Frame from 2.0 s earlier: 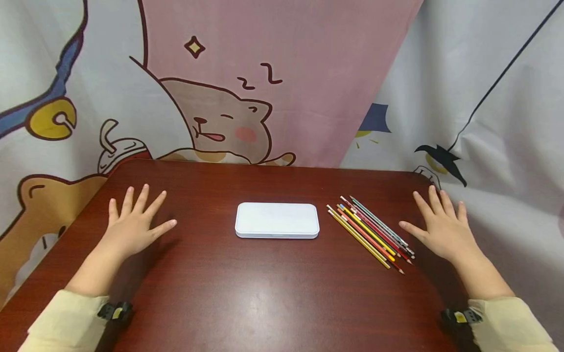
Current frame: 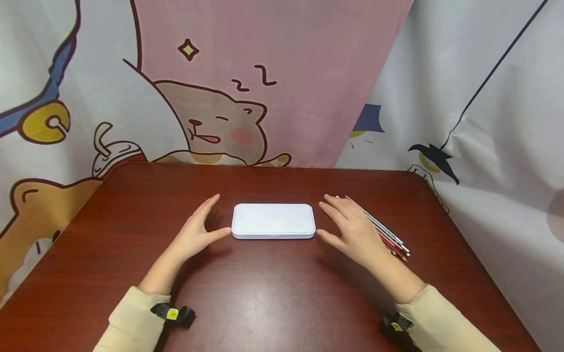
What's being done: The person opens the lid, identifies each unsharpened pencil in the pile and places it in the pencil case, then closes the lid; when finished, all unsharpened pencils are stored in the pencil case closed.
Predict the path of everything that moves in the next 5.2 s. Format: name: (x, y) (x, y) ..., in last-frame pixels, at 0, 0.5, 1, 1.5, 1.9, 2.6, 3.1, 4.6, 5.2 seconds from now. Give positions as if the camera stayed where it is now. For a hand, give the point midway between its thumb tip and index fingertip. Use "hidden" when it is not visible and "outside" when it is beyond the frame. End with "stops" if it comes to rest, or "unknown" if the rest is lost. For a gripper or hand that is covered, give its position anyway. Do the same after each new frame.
left hand: (231, 213) (241, 219) (248, 221) (250, 221) unknown
right hand: (325, 217) (299, 226) (284, 232) (277, 231) (279, 226) (277, 229) (277, 226) (295, 219) (297, 205)

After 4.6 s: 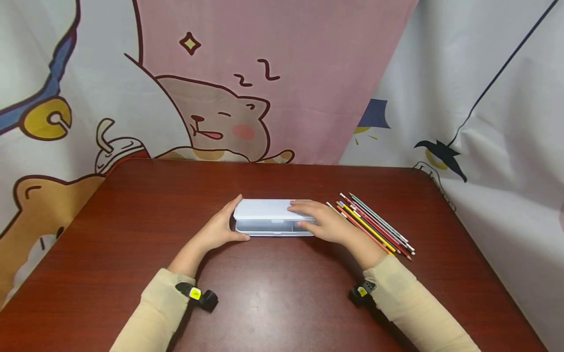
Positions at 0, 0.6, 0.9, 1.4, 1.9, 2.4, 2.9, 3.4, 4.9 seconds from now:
white pencil case: (276, 218) (276, 217) (276, 214) (277, 209) (277, 206) (277, 206) hidden hidden (277, 205)
right hand: (298, 217) (300, 203) (301, 193) (301, 181) (300, 175) (301, 174) (321, 171) (343, 183) (386, 249)

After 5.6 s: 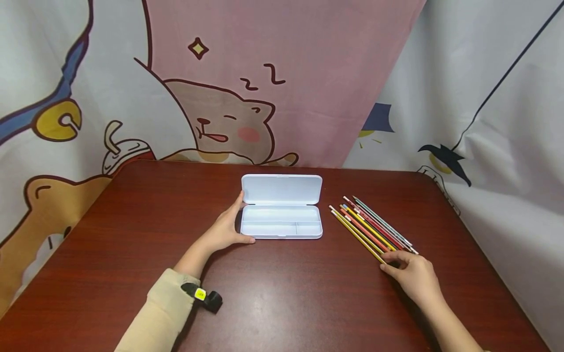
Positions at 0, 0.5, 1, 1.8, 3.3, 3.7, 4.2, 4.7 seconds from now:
yellow pencil with white eraser: (361, 240) (360, 241) (361, 239) (339, 224) (283, 212) stops
right hand: (388, 262) (391, 260) (394, 255) (376, 235) (315, 212) (313, 213) (315, 212) (336, 212)

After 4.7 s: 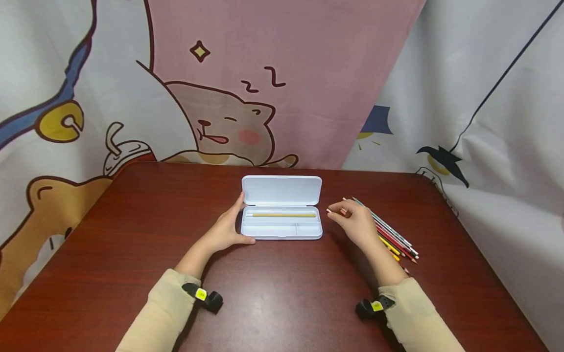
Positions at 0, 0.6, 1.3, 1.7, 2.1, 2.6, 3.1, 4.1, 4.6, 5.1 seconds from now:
yellow pencil with white eraser: (357, 234) (357, 234) (357, 234) (357, 234) (357, 237) (357, 237) (354, 232) (306, 213) (292, 213) (282, 214)
right hand: (336, 212) (367, 229) (378, 245) (379, 248) (377, 249) (379, 248) (377, 244) (334, 220) (319, 215) (307, 214)

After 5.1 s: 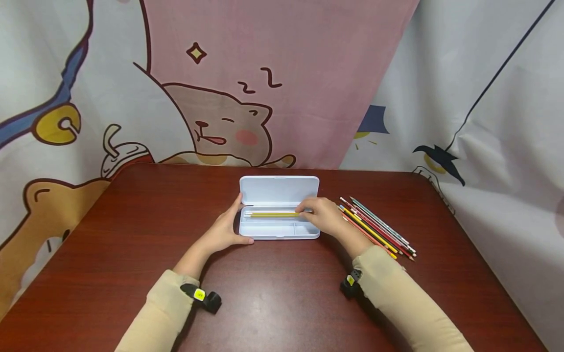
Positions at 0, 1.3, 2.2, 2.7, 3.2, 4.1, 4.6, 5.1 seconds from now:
right hand: (304, 214) (309, 212) (357, 229) (384, 240) (396, 247) (398, 255) (399, 252) (401, 246)

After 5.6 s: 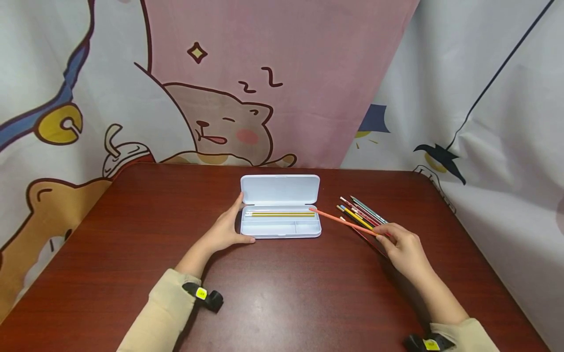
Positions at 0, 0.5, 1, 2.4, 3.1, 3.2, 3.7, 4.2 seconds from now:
orange pencil: (348, 223) (321, 218) (297, 215) (280, 218) stops
right hand: (382, 235) (355, 224) (330, 217) (311, 216) (328, 217) (333, 218) (364, 226) (390, 236)

